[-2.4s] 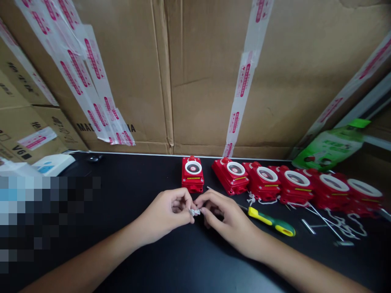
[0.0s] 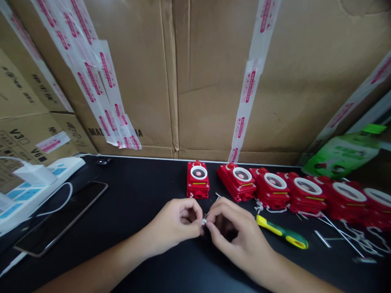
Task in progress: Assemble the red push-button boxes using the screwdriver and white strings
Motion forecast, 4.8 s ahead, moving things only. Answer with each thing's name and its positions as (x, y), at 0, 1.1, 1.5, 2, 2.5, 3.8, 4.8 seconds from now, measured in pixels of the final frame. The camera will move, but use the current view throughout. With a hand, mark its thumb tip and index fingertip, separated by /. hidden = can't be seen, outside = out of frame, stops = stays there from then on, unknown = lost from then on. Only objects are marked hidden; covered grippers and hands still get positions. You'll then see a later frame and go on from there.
left hand: (205, 232)/(200, 224) (210, 225)/(202, 219) (211, 222)/(204, 225) (206, 224)/(201, 225) (207, 221)/(200, 220) (208, 228)/(203, 216) (199, 223)/(206, 221)
right hand: (209, 225)/(209, 229) (211, 221)/(207, 224) (210, 223)/(206, 227) (213, 227)/(212, 229) (207, 231)/(208, 224) (214, 230)/(213, 231) (219, 210)/(224, 216)

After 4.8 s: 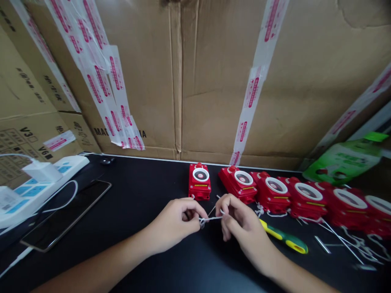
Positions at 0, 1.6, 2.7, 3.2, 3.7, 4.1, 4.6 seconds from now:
white string: (208, 220) (193, 215) (232, 291) (210, 257) stops
T-shaped metal key: (213, 208) hidden (140, 182) (146, 182) (148, 174) (149, 167) (146, 168)
yellow and green screwdriver: (274, 233) (274, 233) hidden (269, 231) (273, 232) (277, 221) (226, 193)
left hand: (201, 224)/(207, 223) (191, 219)/(190, 230) outside (149, 181)/(145, 176) unknown
right hand: (220, 212)/(226, 218) (365, 221)/(345, 211) (152, 199)/(153, 200) (280, 239)/(270, 225) (285, 245)/(278, 229) (271, 231)/(264, 229) (225, 201)/(224, 206)

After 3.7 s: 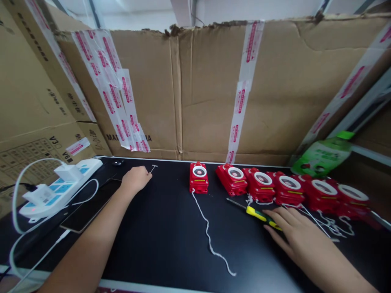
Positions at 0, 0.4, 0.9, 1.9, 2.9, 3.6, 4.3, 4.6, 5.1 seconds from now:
red push-button box: (199, 178) (199, 178) (199, 178) (185, 180) (179, 192) (180, 190) stops
white string: (210, 240) (210, 240) (210, 240) (210, 240) (211, 209) (198, 210) stops
yellow and green screwdriver: (259, 216) (261, 205) (221, 186) (206, 180) (223, 197) (225, 207) stops
right hand: (268, 225)/(264, 213) (256, 214)/(252, 213) (220, 192)/(219, 196) (204, 182)/(199, 186) (221, 202)/(218, 201) (222, 210)/(219, 209) (220, 210)/(216, 208) stops

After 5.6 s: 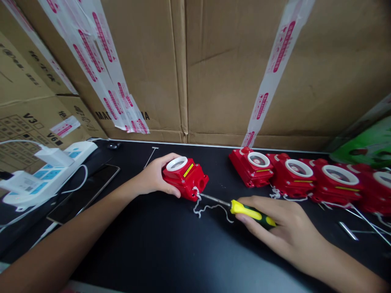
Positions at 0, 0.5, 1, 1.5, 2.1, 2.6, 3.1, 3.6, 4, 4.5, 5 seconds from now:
red push-button box: (185, 178) (185, 179) (186, 176) (185, 178) (185, 177) (184, 172) stops
yellow and green screwdriver: (244, 211) (244, 210) (244, 206) (246, 201) (246, 202) (248, 198) (249, 199) (252, 195) (254, 197) (253, 197) (252, 200)
left hand: (180, 199)/(185, 162) (180, 199)/(185, 163) (189, 196)/(185, 162) (189, 191)/(187, 160) (189, 193)/(185, 160) (189, 191)/(183, 159) (188, 191)/(183, 158) (189, 191)/(183, 157) (188, 191)/(179, 153) stops
right hand: (241, 214)/(235, 209) (241, 215)/(235, 210) (242, 211)/(235, 201) (241, 196)/(242, 206) (242, 191)/(248, 211) (241, 200)/(242, 196) (244, 202)/(243, 196) (245, 193)/(243, 194) (249, 200)/(247, 194) (247, 199)/(246, 194) (246, 200)/(245, 196)

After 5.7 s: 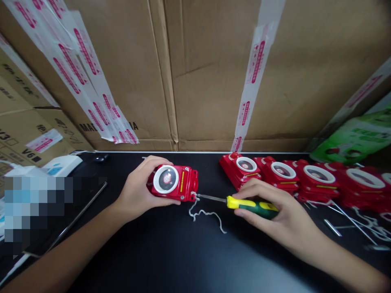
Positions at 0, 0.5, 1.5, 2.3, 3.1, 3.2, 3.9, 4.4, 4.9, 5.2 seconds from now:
yellow and green screwdriver: (241, 204) (241, 208) (240, 199) (241, 190) (241, 188) (241, 191) (241, 189) (240, 191) (240, 197) (238, 194)
left hand: (180, 200)/(172, 167) (180, 202)/(174, 169) (179, 198)/(169, 165) (179, 199)/(168, 165) (180, 198)/(166, 164) stops
right hand: (236, 209)/(234, 201) (236, 201)/(232, 202) (240, 192)/(242, 187) (260, 180)/(248, 174) (259, 181)/(247, 175) (260, 177)/(245, 177) (261, 181)/(247, 172) (259, 185)/(246, 176) (249, 188)/(240, 183) (241, 195)/(240, 187)

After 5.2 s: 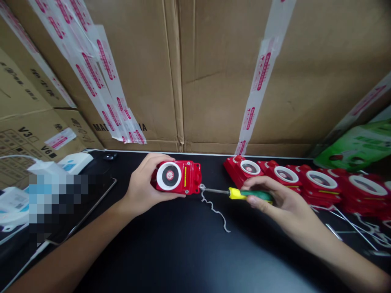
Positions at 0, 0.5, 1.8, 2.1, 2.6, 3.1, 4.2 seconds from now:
red push-button box: (177, 177) (180, 180) (188, 188) (191, 190) (182, 187) stops
yellow and green screwdriver: (242, 195) (274, 214) (261, 230) (254, 242) (240, 238) (234, 228) (227, 235)
left hand: (184, 193)/(173, 163) (186, 196)/(177, 166) (191, 205)/(188, 173) (200, 211)/(199, 181) (217, 235)/(217, 223) (206, 227)/(212, 224) (202, 238)/(210, 240)
right hand: (244, 195)/(244, 189) (253, 185)/(255, 185) (223, 190)/(232, 207) (211, 203)/(219, 217) (203, 220)/(214, 234) (205, 220)/(213, 227) (211, 246)/(212, 238)

